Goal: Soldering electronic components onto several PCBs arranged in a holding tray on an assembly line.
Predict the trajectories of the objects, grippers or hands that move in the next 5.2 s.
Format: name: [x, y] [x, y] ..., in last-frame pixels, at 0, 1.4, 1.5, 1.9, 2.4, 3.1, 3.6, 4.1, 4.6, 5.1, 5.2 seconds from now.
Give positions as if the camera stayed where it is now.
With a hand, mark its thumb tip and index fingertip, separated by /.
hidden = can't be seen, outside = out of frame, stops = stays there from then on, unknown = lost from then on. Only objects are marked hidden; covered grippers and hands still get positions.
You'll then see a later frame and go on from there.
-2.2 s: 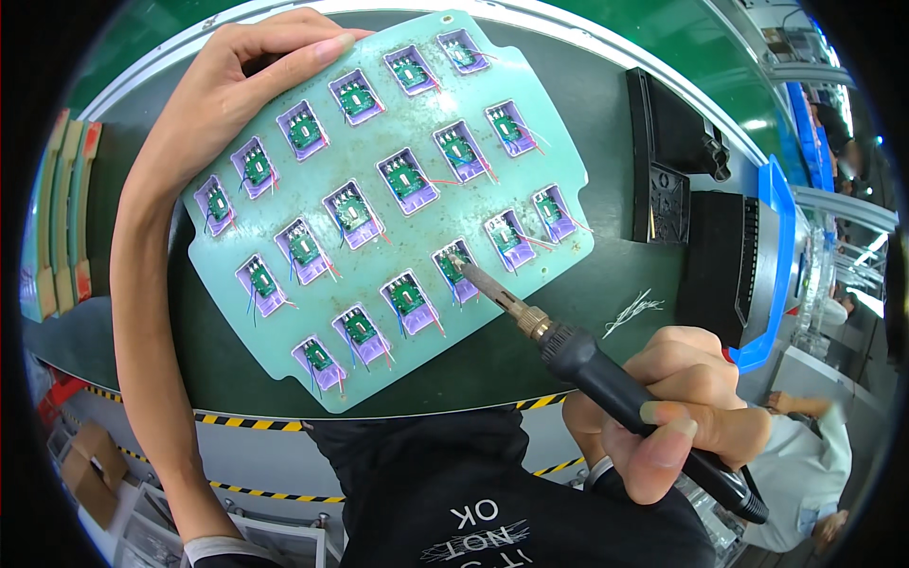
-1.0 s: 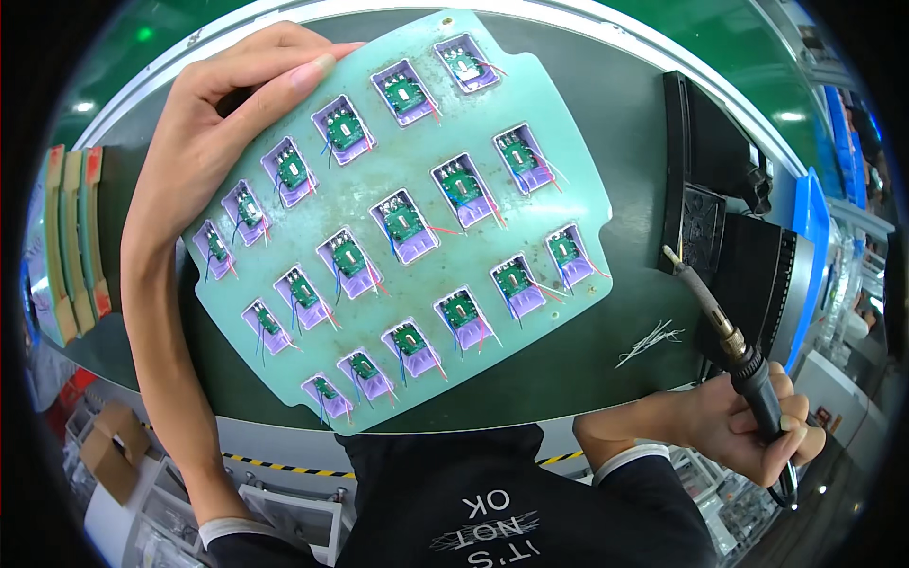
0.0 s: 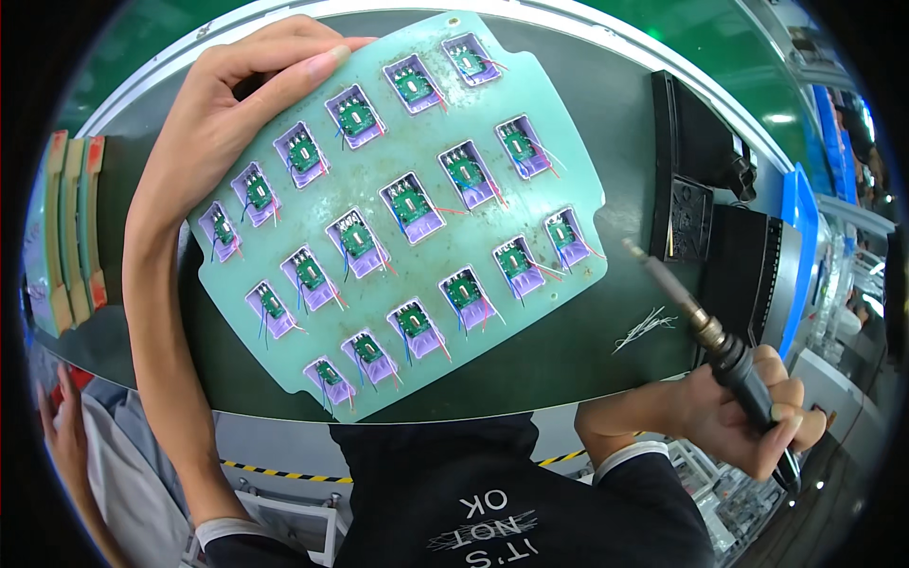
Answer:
mint green PCB holding tray: [385, 226] [389, 225] [388, 225] [386, 228] [383, 226] [380, 225] [351, 227] [367, 239] stops
black-handled soldering iron: [733, 365] [591, 406] [600, 403] [596, 406] [587, 404] [741, 396] [725, 364] [623, 407] [605, 399] [609, 402] [620, 403]
left hand: [330, 73]/[365, 58] [334, 72]/[371, 58] [340, 71]/[375, 55] [364, 71]/[403, 56] unknown
right hand: [784, 435]/[769, 424] [644, 496]/[676, 457] [658, 501]/[686, 459] [647, 501]/[677, 461] [627, 494]/[671, 457] [774, 479]/[773, 455] [786, 426]/[765, 427] [691, 506]/[706, 471] [664, 479]/[663, 442] [667, 483]/[672, 445] [681, 482]/[690, 446]

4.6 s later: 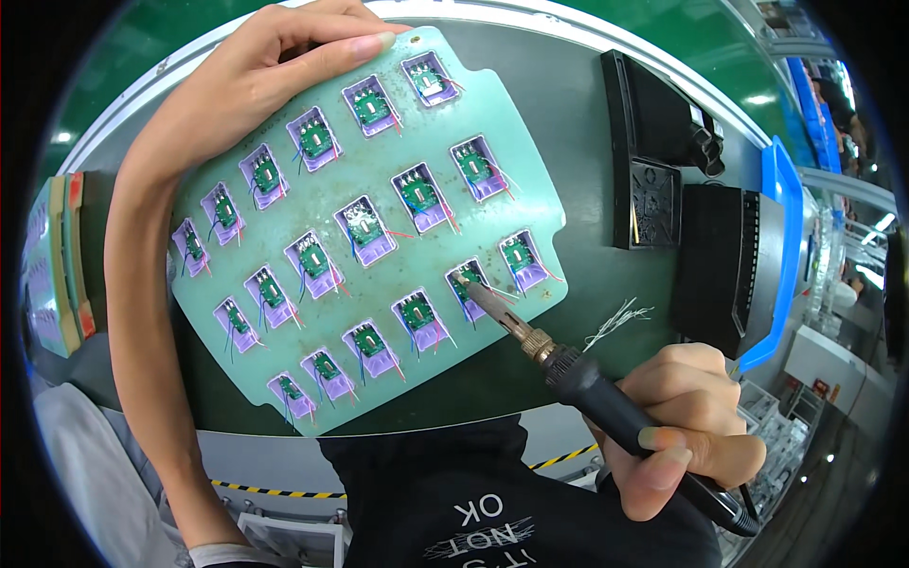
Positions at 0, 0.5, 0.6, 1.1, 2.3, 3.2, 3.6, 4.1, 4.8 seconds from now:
mint green PCB holding tray: [339, 248] [339, 247] [338, 247] [329, 249] [310, 239] [351, 249] [350, 248] [351, 246] hidden
black-handled soldering iron: [589, 392] [593, 395] [606, 395] [592, 395] [566, 381] [626, 382] [726, 341] [669, 358] [664, 354]
left hand: [384, 52]/[399, 60] [379, 49]/[396, 57] [379, 49]/[396, 57] [368, 49]/[392, 53] [346, 50]/[372, 50] [388, 58]/[410, 56] [396, 55]/[413, 56] [401, 52]/[417, 51] unknown
right hand: [657, 471]/[656, 432] [662, 475]/[665, 435] [677, 473]/[685, 434] [658, 474]/[654, 436] [636, 468]/[638, 430] [688, 470]/[714, 426] [794, 394]/[774, 393] [723, 409]/[716, 388] [711, 413]/[724, 392]

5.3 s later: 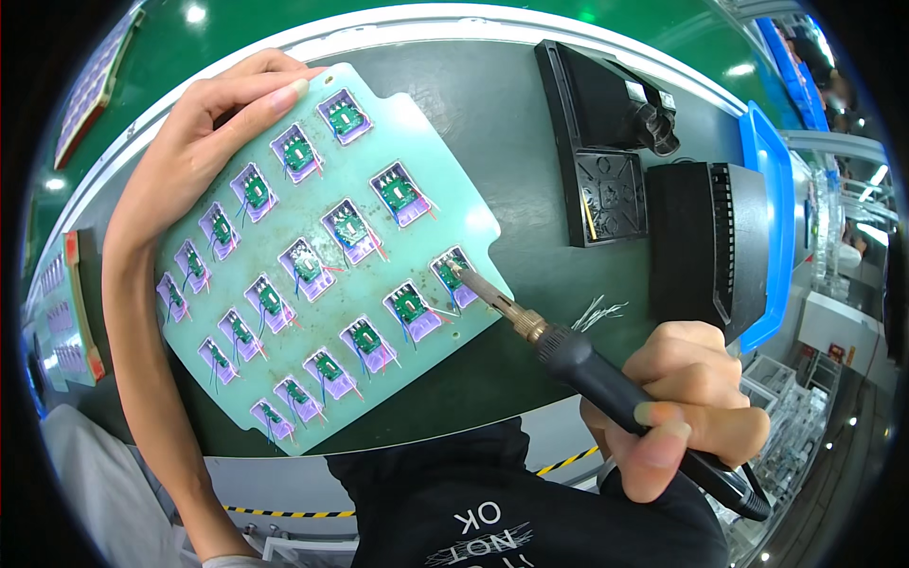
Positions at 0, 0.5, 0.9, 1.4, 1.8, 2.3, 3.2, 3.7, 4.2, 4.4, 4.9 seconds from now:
mint green PCB holding tray: hidden [288, 287] [288, 286] [289, 285] [289, 288] [289, 286] [290, 285] [294, 287] [321, 296] [343, 289] [354, 304]
black-handled soldering iron: [594, 372] [600, 375] [588, 371] [593, 372] [633, 372] [583, 376] [718, 340] [728, 322] [716, 273] [724, 273] [431, 403]
right hand: [661, 437]/[659, 408] [659, 441]/[657, 411] [645, 429]/[643, 409] [656, 428]/[661, 401] [716, 439]/[724, 416] [638, 434]/[663, 409] [787, 415]/[777, 400] [783, 389]/[761, 386] [782, 350]/[748, 351] [788, 343]/[756, 349] [505, 562]/[572, 485]

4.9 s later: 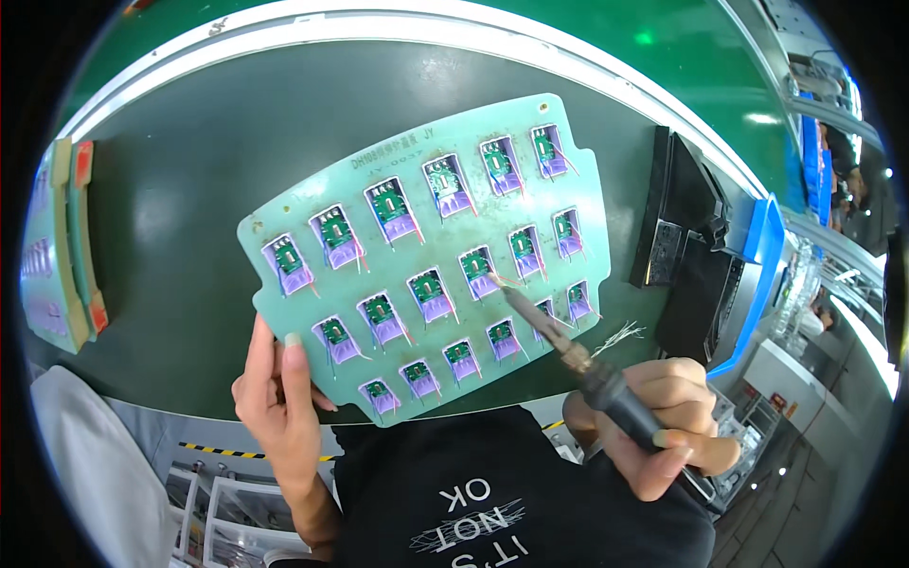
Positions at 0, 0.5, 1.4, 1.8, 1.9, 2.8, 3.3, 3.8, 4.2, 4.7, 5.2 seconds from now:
mint green PCB holding tray: [456, 284] [455, 293] [447, 293] [445, 294] [445, 294] [443, 294] [437, 288] [443, 267] [455, 260] [475, 264] [475, 273]
black-handled soldering iron: [611, 393] [582, 376] [594, 380] [587, 374] [585, 373] [583, 367] [740, 358] [762, 329] [761, 325] [761, 321] [758, 313]
left hand: [290, 342]/[269, 293] [286, 339]/[257, 291] [284, 337]/[255, 292] [282, 343]/[256, 296] [281, 343]/[255, 296] [281, 341]/[259, 295] [278, 337]/[255, 290] [286, 330]/[264, 281] [279, 327]/[268, 283] [291, 330]/[330, 312] [294, 332]/[326, 308]
right hand: [673, 469]/[686, 435] [628, 461]/[656, 423] [648, 465]/[671, 426] [642, 459]/[659, 422] [641, 457]/[659, 421] [637, 450]/[648, 412] [760, 441]/[749, 426] [781, 382]/[757, 384] [782, 378]/[761, 378] [781, 377]/[762, 377] [779, 369]/[762, 370]

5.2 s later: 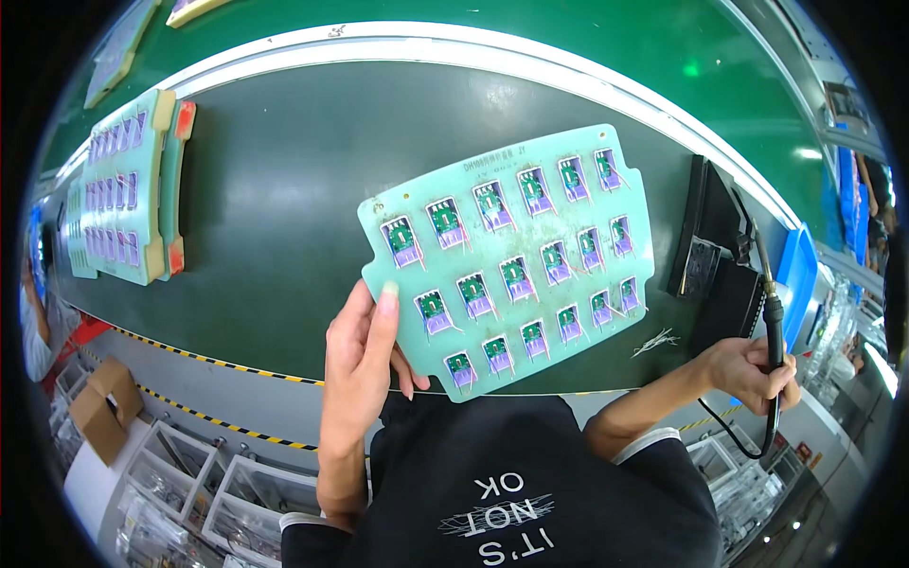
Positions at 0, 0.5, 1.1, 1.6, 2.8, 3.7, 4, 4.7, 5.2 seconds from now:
mint green PCB holding tray: [537, 270] [528, 285] [512, 254] [527, 256] [502, 336] [485, 328] [514, 325] [540, 312] [530, 300]
black-handled soldering iron: [774, 318] [760, 329] [746, 334] [749, 342] [754, 334] [754, 337] [756, 332] [761, 326] [762, 325]
left hand: [389, 291]/[412, 280] [409, 298]/[408, 275] [383, 258]/[403, 235] [410, 251]/[420, 224] [337, 333]/[345, 279] [326, 324]/[340, 273] [346, 328]/[358, 275] [378, 326]/[393, 272] [371, 325]/[396, 267]
right hand: [793, 369]/[778, 371] [779, 376]/[767, 380] [764, 382]/[751, 384] [766, 390]/[757, 389] [775, 387]/[760, 384] [773, 388]/[759, 385] [775, 384]/[762, 383] [781, 378]/[765, 378] [780, 374]/[765, 378]

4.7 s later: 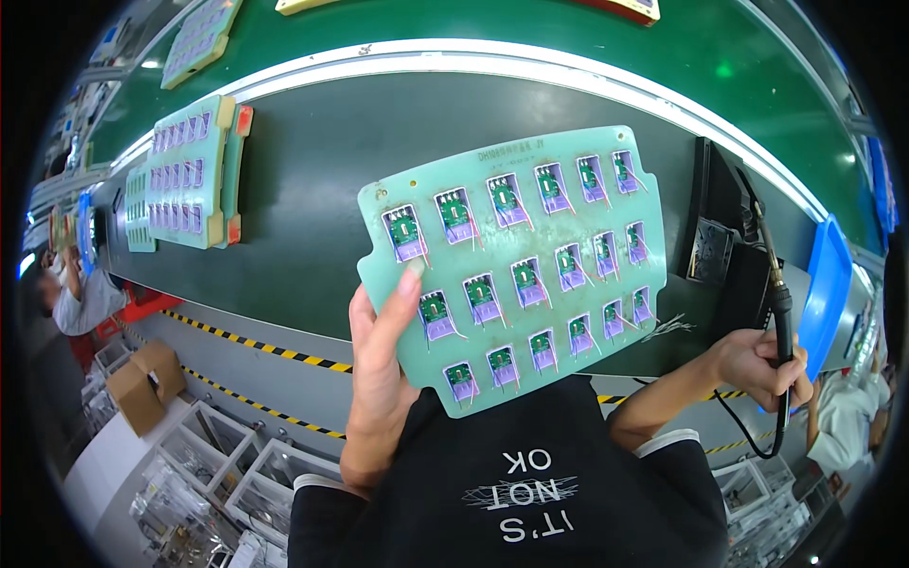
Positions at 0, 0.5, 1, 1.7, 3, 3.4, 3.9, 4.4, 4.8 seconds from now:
mint green PCB holding tray: [550, 275] [539, 263] [538, 250] [512, 255] [471, 286] [465, 264] [358, 171] [337, 149] [340, 147]
black-handled soldering iron: [781, 308] [782, 306] [784, 305] [782, 305] [779, 315] [781, 308] [763, 309] [745, 342] [721, 350]
left hand: [404, 278]/[422, 238] [398, 273]/[424, 232] [395, 263]/[426, 232] [363, 278]/[387, 239] [344, 289]/[361, 252] [340, 265]/[363, 235] [265, 238]/[287, 199] [259, 224]/[278, 185] [264, 215]/[286, 179]
right hand: [804, 363]/[788, 365] [802, 358]/[788, 364] [805, 360]/[790, 361] [805, 361]/[795, 362] [798, 365]/[791, 363] [797, 356]/[791, 359] [780, 355]/[773, 356] [752, 361]/[756, 370] [732, 373]/[735, 382]

